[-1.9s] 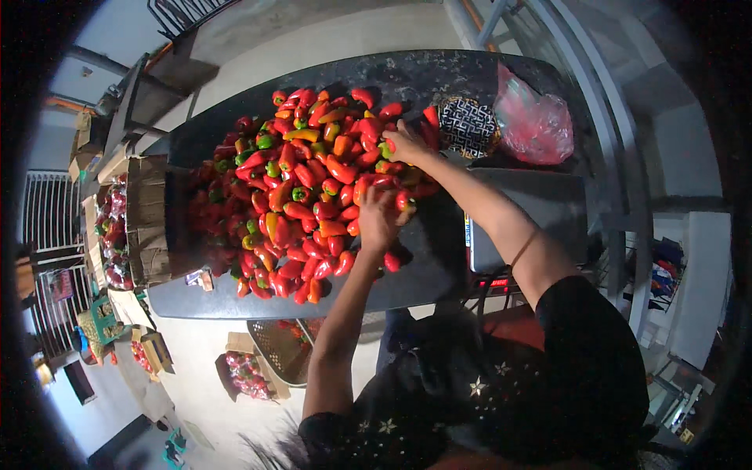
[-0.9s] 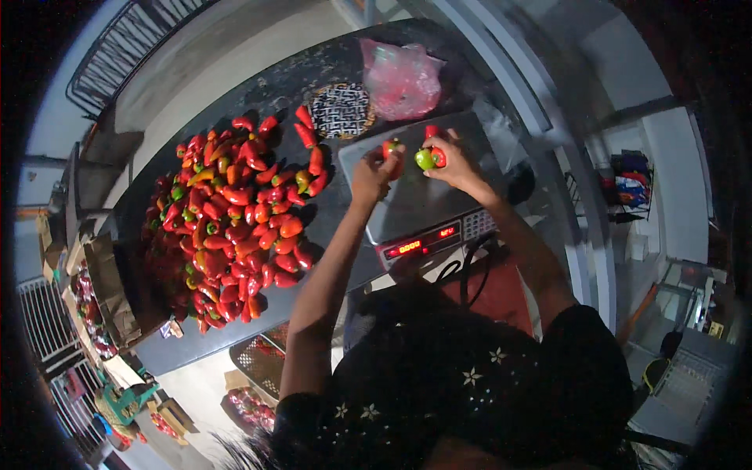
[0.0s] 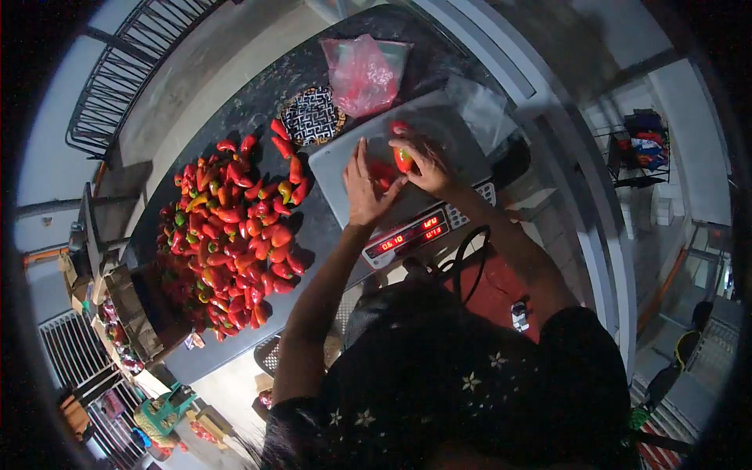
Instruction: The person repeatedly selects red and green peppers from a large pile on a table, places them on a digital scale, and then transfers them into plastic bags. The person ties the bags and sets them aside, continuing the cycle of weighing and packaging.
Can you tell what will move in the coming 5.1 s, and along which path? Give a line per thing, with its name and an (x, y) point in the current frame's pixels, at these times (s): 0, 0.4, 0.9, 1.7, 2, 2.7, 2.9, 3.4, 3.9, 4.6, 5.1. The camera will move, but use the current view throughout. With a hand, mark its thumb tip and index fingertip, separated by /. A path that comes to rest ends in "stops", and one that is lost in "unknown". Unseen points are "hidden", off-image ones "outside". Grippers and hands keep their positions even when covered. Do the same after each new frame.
olive-orange pepper: (403, 159) (416, 171) stops
orange pepper with green end: (374, 170) (375, 181) (378, 185) (385, 192) stops
orange-red pepper: hidden (408, 139) (374, 147) stops
red pepper: (399, 128) (399, 128) (399, 128) (399, 128) (399, 128) (399, 128) (399, 128) (406, 115) (273, 164) hidden hidden
tapered orange pepper: hidden hidden (421, 143) (421, 143) (421, 143) (421, 143) (421, 143) (421, 143) (421, 143) (415, 134) (411, 129)
left hand: (403, 178)/(364, 143) (387, 190)/(367, 156) (396, 193)/(399, 161) (292, 143)/(290, 129) (282, 163)/(273, 150) (278, 183)/(276, 173) (283, 191)/(279, 179) (292, 258)/(291, 249) (283, 273)/(280, 263) (289, 263)/(290, 255) (307, 269)/(303, 262)
right hand: (406, 167)/(394, 141) (396, 151)/(396, 129) (370, 144)/(374, 139) (411, 146)/(407, 136) (432, 141)/(426, 124) (457, 144)/(453, 139) (453, 147)/(447, 140) (406, 121)/(398, 108) (268, 171)/(263, 154) (395, 126)/(391, 108) (402, 126)/(389, 117)

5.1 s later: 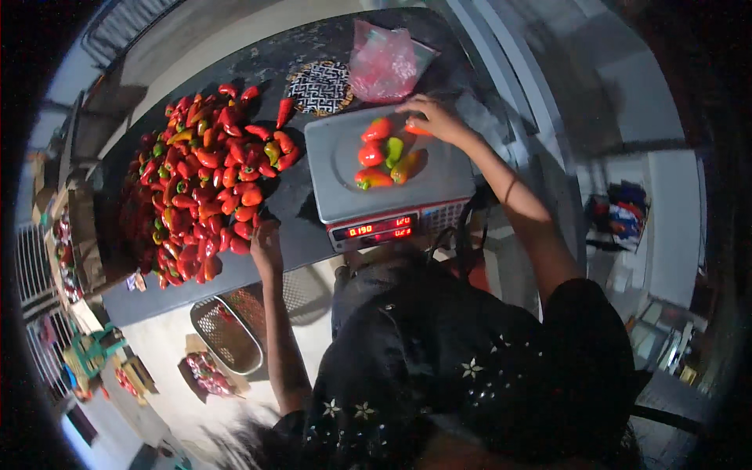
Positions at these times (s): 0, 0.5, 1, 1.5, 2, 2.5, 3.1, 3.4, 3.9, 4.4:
tapered orange pepper: (417, 128) (418, 130) (427, 115) (301, 157) (284, 181) stops
dark red pepper: hidden (260, 224) (260, 224) (260, 224) (260, 224) (264, 211) (432, 137) (427, 150) stops
clear plastic bag: (484, 125) (484, 125) (484, 125) (484, 125) (484, 125) (484, 125) (484, 125) (484, 120) (482, 124) (482, 144)
left hand: (270, 232)/(268, 224) (279, 256)/(278, 249) (265, 248)/(261, 239) (276, 262)/(272, 253) (276, 250)/(264, 239) (272, 216)/(261, 207) (418, 152)/(430, 136) (423, 152)/(425, 143) (416, 144)/(420, 133) (386, 164)/(390, 150)
right hand: (409, 123)/(400, 110) (418, 139)/(413, 124) (419, 117)/(421, 103) (294, 164)/(293, 155) (290, 181)/(272, 178) (440, 98)/(436, 87) (481, 145)/(490, 126) (475, 146)/(476, 137) (484, 142)/(482, 130) (486, 136)/(489, 133)

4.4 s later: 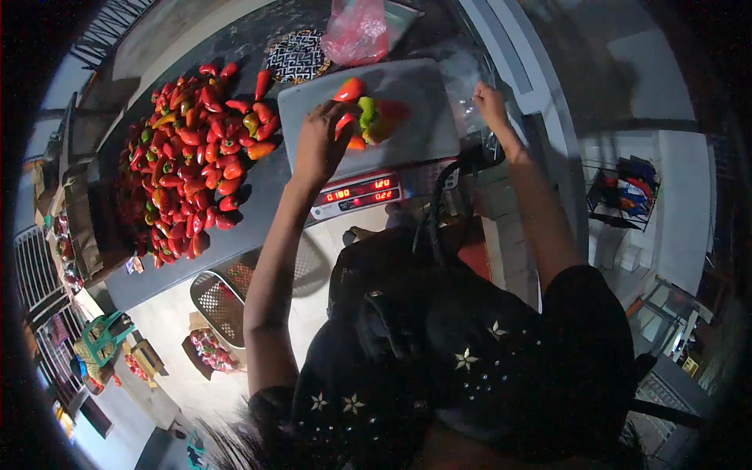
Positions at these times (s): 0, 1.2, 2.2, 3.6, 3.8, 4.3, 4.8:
dark red pepper: (395, 112) (395, 112) (330, 71) hidden hidden hidden hidden
clear plastic bag: (464, 100) (248, 168) (304, 312) (318, 325) (326, 330) (314, 321) (332, 328)
left hand: (352, 125)/(355, 110) (211, 193)/(203, 182) (284, 314)/(285, 315) (305, 335)/(308, 337) (318, 342)/(320, 345) (297, 328)/(299, 329) (319, 340)/(322, 342)
right hand: (474, 95)/(477, 91) (381, 90)/(371, 78) (322, 58)/(319, 58) (205, 195)/(193, 197) (206, 201)/(191, 210) (195, 210)/(184, 210) (187, 210)/(183, 209)

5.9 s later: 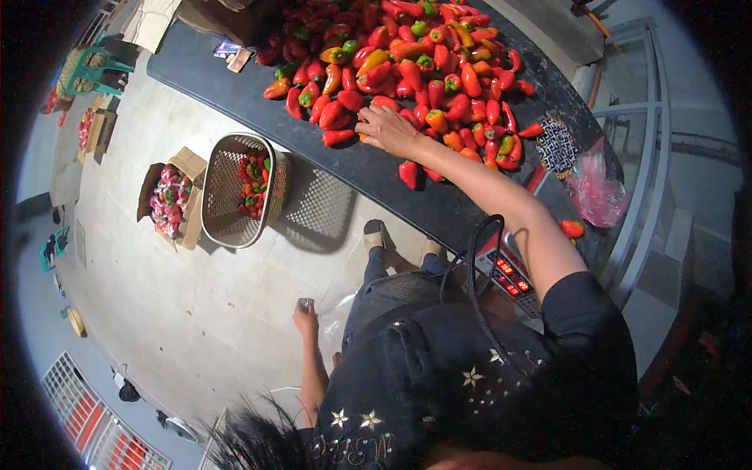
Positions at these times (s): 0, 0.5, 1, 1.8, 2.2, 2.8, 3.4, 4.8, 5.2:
small red pepper: hidden hidden hidden hidden hidden hidden (391, 67) (569, 247) (573, 258)
clear plastic bag: (334, 311) (333, 300) (334, 290) (324, 286) (332, 282) (335, 281) (335, 282) (339, 232) (419, 235)
left hand: (311, 301)/(310, 303) (310, 292)/(310, 294) (310, 280)/(310, 282) (300, 274)/(299, 274) (311, 272)/(311, 269) (313, 264)/(312, 267) (314, 267)/(312, 269) (320, 224)/(317, 219) (402, 219)/(386, 198)
right hand: (366, 140)/(363, 130) (386, 92)/(391, 76) (390, 90)/(393, 72) (396, 73)/(386, 49) (409, 98)/(402, 77) (416, 56)/(423, 37) (389, 73)/(392, 71) (560, 243)/(571, 236) (587, 248)/(594, 236)

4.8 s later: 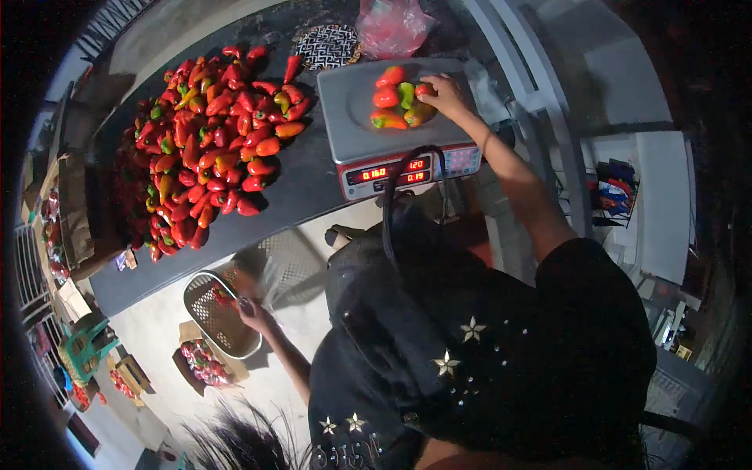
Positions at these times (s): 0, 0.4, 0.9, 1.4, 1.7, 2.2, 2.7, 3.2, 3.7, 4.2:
orange pepper with green end: (389, 120) (389, 120) (389, 120) (389, 120) (389, 120) (389, 120) (389, 120) (389, 120) (380, 120) (264, 109)
clear plastic bag: (266, 282) (261, 245) (327, 176) (267, 296) hidden hidden hidden hidden (339, 327) (346, 322)
left hand: (247, 292)/(245, 290) (220, 260)/(211, 255) (293, 162)/(285, 143) (231, 311)/(228, 303) (319, 344)/(322, 348) (314, 340)/(316, 340) (327, 336)/(326, 335) (297, 315)/(298, 313) (319, 328)/(322, 328) (325, 330)/(326, 329)
right hand: (418, 96)/(421, 79) (422, 72)/(417, 57) (357, 124)/(340, 106) (402, 79)/(404, 70) (408, 90)/(411, 78) (413, 79)/(420, 72) (411, 90)/(414, 76) (407, 97)/(410, 93) (387, 126)/(383, 109) (264, 116)/(268, 108)

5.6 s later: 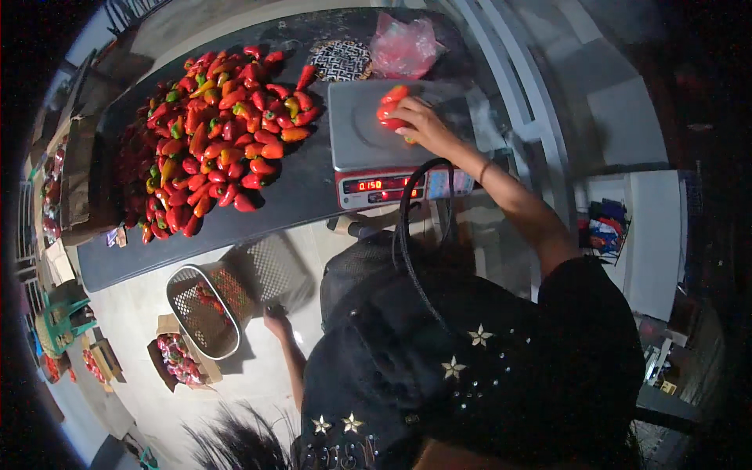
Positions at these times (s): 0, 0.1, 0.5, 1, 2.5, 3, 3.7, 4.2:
olive-orange pepper: (411, 137) hidden hidden hidden (414, 132) (382, 108) hidden hidden
slender red pepper: (396, 123) (384, 136) hidden hidden (386, 135) stops
round orange-red pepper: hidden hidden hidden hidden hidden hidden (289, 138) (343, 88)
clear plastic bag: (273, 282) (265, 276) (252, 268) (229, 237) (330, 309) (323, 319) (349, 349) (325, 322)
left hand: (275, 303)/(275, 301) (268, 302)/(267, 298) (215, 259)/(208, 252) (179, 257)/(173, 249) (304, 350)/(304, 347) (304, 341)/(303, 338) (340, 361)/(336, 358) (309, 341)/(308, 338)
right hand: (400, 129)/(391, 116) (394, 138)/(384, 128) (308, 164)/(284, 140) (220, 242)/(217, 213) (423, 140)/(415, 121) (389, 118)/(387, 98) (289, 139)/(284, 131) (342, 101)/(335, 83)

